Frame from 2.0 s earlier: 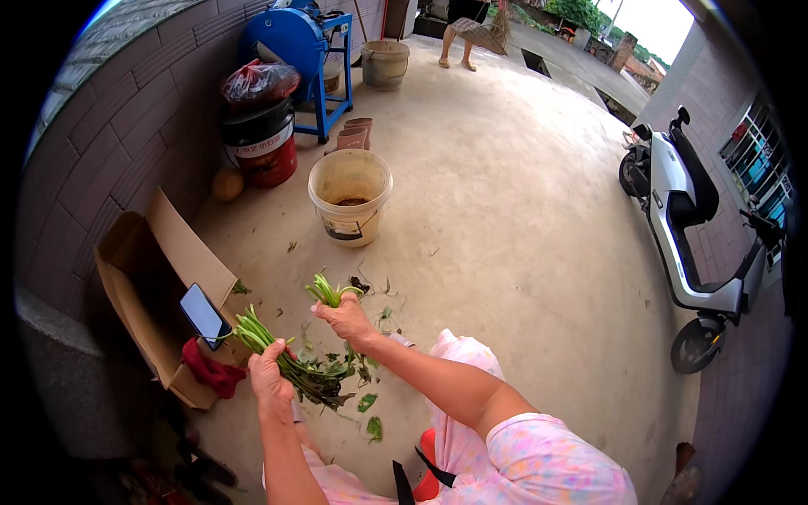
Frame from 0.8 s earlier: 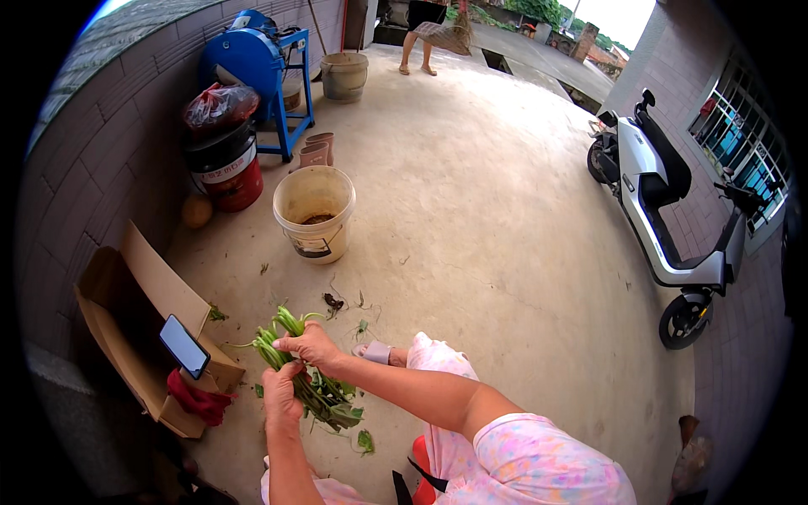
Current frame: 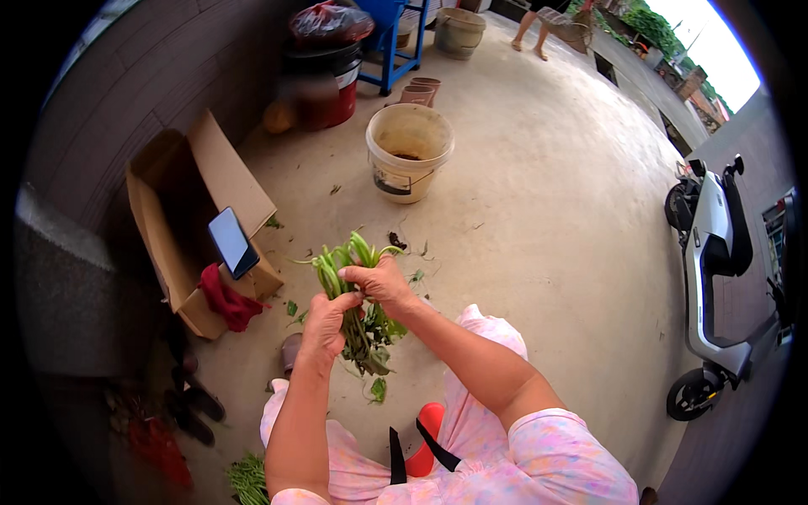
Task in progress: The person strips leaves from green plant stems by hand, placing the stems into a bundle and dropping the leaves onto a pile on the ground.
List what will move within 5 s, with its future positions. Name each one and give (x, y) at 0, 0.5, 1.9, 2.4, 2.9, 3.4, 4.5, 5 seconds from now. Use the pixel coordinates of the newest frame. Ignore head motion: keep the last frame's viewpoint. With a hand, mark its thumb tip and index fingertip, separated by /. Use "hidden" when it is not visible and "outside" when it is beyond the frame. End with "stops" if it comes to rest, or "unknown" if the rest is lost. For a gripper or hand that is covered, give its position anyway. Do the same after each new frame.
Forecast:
bunch of leafy green stems: (343, 300) (340, 307) (332, 304) (312, 310) (300, 319) (312, 315) (333, 310) (334, 304)
left hand: (357, 293)/(354, 287) (341, 291)/(349, 289) (337, 286)/(340, 285) (306, 285)/(309, 289) (294, 294)/(296, 297) (308, 291)/(311, 294) (340, 292)/(339, 285) (328, 283)/(332, 281)
right hand: (345, 270)/(344, 273) (346, 271)/(357, 278) (344, 275)/(350, 276) (354, 259)/(352, 263) (377, 238)/(374, 247) (382, 229)/(368, 259) (333, 277)/(340, 282) (336, 270)/(341, 278)

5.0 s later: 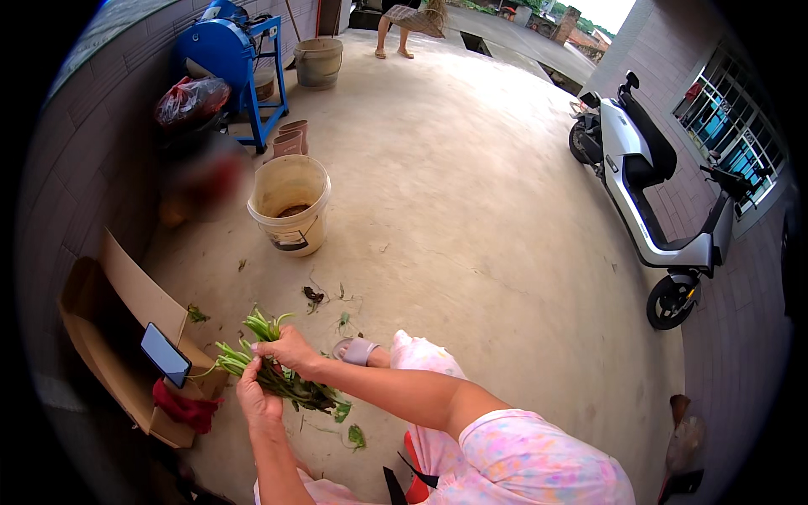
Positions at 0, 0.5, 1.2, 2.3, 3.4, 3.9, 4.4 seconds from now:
bunch of leafy green stems: (268, 375) (246, 388) (257, 382) (247, 387) (256, 386) (261, 377) (261, 375)
left hand: (255, 357)/(257, 354) (227, 365)/(229, 368) (254, 363)/(250, 363) (241, 366)/(239, 368) (245, 374)/(248, 365) (243, 360)/(251, 354) (251, 357)/(254, 353)
right hand: (254, 345)/(261, 350) (257, 330)/(268, 344) (271, 332)/(277, 343) (274, 311)/(278, 321) (270, 334)/(273, 338) (262, 369)/(262, 366) (263, 358)/(267, 356)

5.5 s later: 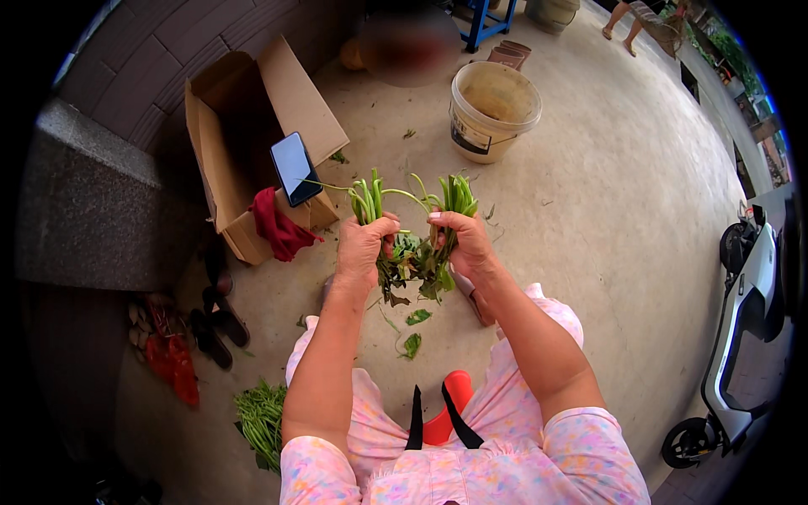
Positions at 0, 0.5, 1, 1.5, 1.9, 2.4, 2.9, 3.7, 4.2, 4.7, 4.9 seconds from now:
bunch of leafy green stems: (380, 237) (370, 236) (379, 243) (385, 251) (390, 238) (404, 237) (400, 237) (391, 238) (389, 240) (371, 242) (353, 248)
bunch of leafy green stems: (449, 232) (439, 239) (437, 244) (470, 236) (452, 228) (438, 236) (441, 231) (430, 235) (430, 240) (472, 215) (464, 203)
left hand: (394, 222)/(394, 220) (381, 205)/(379, 203) (400, 217)/(400, 215) (385, 208)/(389, 216) (379, 210)/(395, 210) (408, 231)/(412, 221) (401, 223)/(407, 212) (406, 222)/(403, 213) (407, 223)/(405, 216) (373, 217)/(371, 211) (365, 225)/(362, 219)
right hand: (434, 217)/(435, 213) (423, 227)/(421, 225) (422, 226)/(417, 228) (462, 197)/(466, 207) (435, 204)/(435, 215) (414, 220)/(414, 222) (421, 217)/(416, 215) (420, 219)/(410, 219) (420, 220)/(403, 222) (465, 186)/(460, 192) (446, 189)/(447, 189)

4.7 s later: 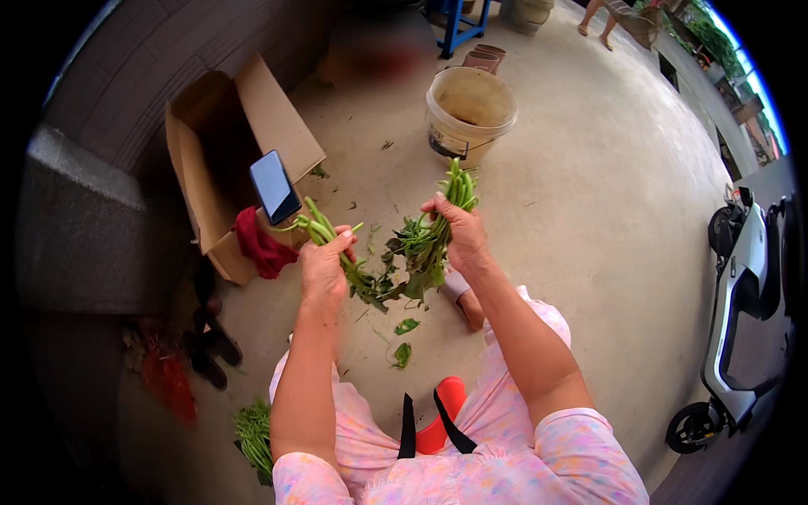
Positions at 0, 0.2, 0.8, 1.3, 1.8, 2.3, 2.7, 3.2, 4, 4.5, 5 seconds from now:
bunch of leafy green stems: (346, 259) (330, 266) (357, 260) (364, 255) (363, 251) (367, 255) (370, 252) (363, 254) (338, 265) (368, 246) (372, 246)
bunch of leafy green stems: (443, 223) (433, 213) (438, 234) (427, 240) (403, 247) (399, 251) (405, 247) (407, 243) (437, 227) (397, 245) (406, 244)
left hand: (346, 235)/(344, 229) (339, 243)/(336, 237) (360, 238)/(358, 233) (363, 232)/(368, 226) (353, 230)/(368, 225) (362, 238)/(377, 231) (372, 237)/(378, 231) (372, 243)/(371, 236) (335, 237)/(337, 230) (362, 228)/(376, 225) (377, 228)/(385, 226)
right hand: (433, 195)/(429, 202) (413, 201)/(415, 200) (420, 210)/(428, 211) (411, 219)/(414, 224) (384, 245)/(384, 244) (382, 249)/(379, 249) (388, 242)/(384, 243) (394, 238)/(389, 240) (415, 214)/(419, 214) (379, 247)/(377, 243) (391, 235)/(389, 234)

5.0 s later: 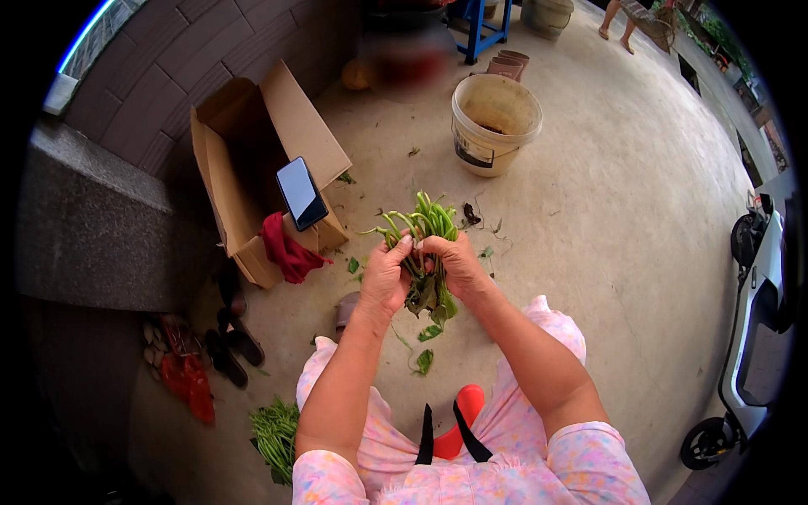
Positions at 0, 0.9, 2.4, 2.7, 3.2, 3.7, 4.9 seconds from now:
bunch of leafy green stems: (403, 252) (361, 273) (367, 263) (384, 263) (386, 257) (371, 259) (391, 254)
bunch of leafy green stems: (437, 252) (477, 236) (462, 254) (445, 254) (422, 260) (439, 247) (423, 260)
left hand: (408, 234)/(417, 233) (341, 236)/(349, 236) (348, 229)/(357, 226) (373, 231)/(375, 229) (394, 234)/(395, 231) (366, 231)/(371, 230) (392, 234)/(398, 231)
right hand: (423, 243)/(421, 241) (481, 200)/(481, 202) (453, 217)/(459, 226) (426, 233)/(430, 237) (403, 250)/(405, 244) (435, 220)/(433, 224) (405, 251)/(403, 243)

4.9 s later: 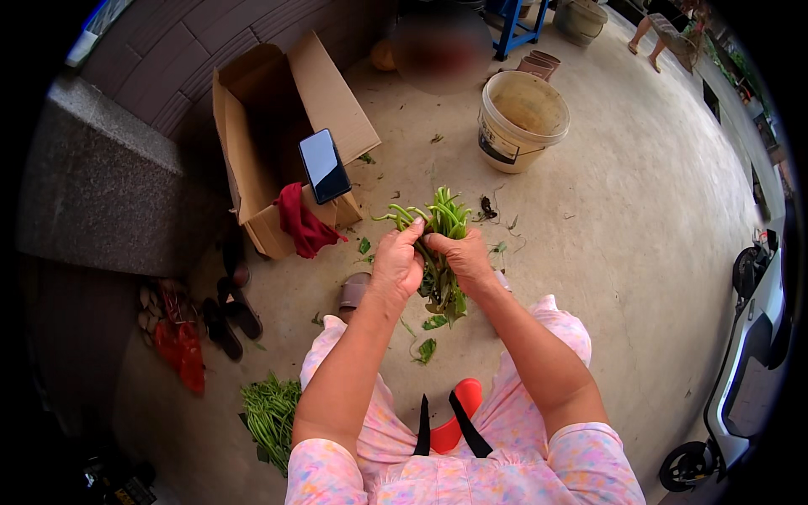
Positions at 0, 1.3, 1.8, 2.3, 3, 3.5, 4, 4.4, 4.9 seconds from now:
bunch of leafy green stems: (414, 237) (411, 230) (379, 245) (387, 246) (408, 250) (406, 255) (414, 247) (417, 248) (429, 254)
bunch of leafy green stems: (446, 247) (463, 239) (476, 238) (479, 238) (447, 250) (455, 248) (448, 255) (447, 256) (464, 246)
left hand: (417, 217)/(423, 215) (413, 211)/(419, 215) (369, 202)/(369, 209) (381, 207)/(373, 217) (429, 227)/(423, 234) (409, 220)/(418, 220) (414, 220)/(420, 226) (419, 225)/(424, 233) (428, 227)/(427, 217)
right hand: (429, 236)/(428, 228) (455, 218)/(454, 216) (473, 210)/(470, 211) (458, 216)/(469, 223) (435, 236)/(430, 236) (446, 226)/(445, 229) (437, 233)/(431, 230) (436, 232)/(433, 232) (443, 234)/(448, 240)

